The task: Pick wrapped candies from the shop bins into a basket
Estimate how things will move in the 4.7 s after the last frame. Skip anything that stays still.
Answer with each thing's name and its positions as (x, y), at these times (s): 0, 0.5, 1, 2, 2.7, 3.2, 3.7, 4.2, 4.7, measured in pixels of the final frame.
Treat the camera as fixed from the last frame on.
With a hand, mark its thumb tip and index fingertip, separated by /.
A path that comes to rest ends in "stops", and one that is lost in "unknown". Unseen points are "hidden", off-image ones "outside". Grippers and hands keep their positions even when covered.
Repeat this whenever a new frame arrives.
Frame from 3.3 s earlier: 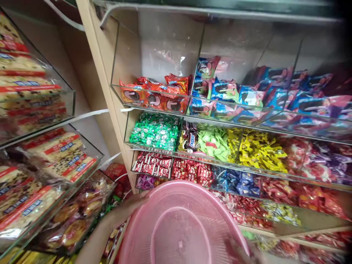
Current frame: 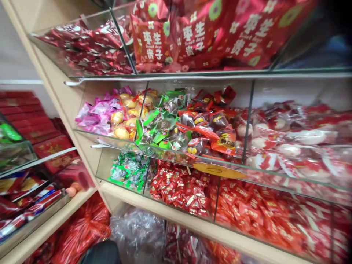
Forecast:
pink plastic basket: hidden hidden outside (165, 255) (157, 255) (150, 258) (145, 259) (143, 261) outside

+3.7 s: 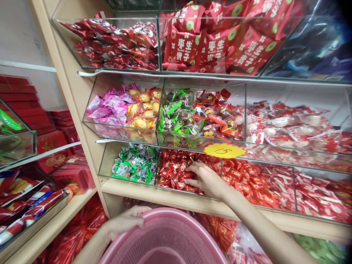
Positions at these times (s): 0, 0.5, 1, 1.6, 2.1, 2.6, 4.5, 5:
pink plastic basket: (164, 243) (162, 246) (150, 252) outside outside outside hidden outside
left hand: (143, 230)/(160, 217) (142, 232)/(157, 217) (126, 237)/(143, 220) outside/(110, 240) outside/(85, 244) outside/(67, 238) unknown
right hand: (185, 180)/(185, 172) (186, 179)/(185, 174) (205, 179)/(203, 176) (209, 188)/(201, 177) (181, 205)/(176, 185) (164, 216)/(159, 213) (135, 175)/(139, 166) (137, 174)/(139, 166)

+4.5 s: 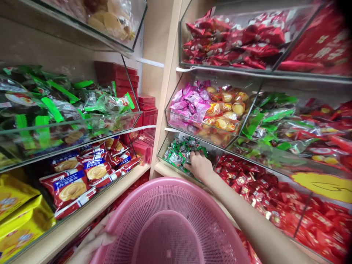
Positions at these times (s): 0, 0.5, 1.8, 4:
handful of green-and-silver wrapped candies: hidden (189, 160) (165, 213) (162, 219)
right hand: (187, 165)/(191, 158) (189, 165)/(190, 158) (173, 211)/(172, 206) (191, 162)/(188, 159)

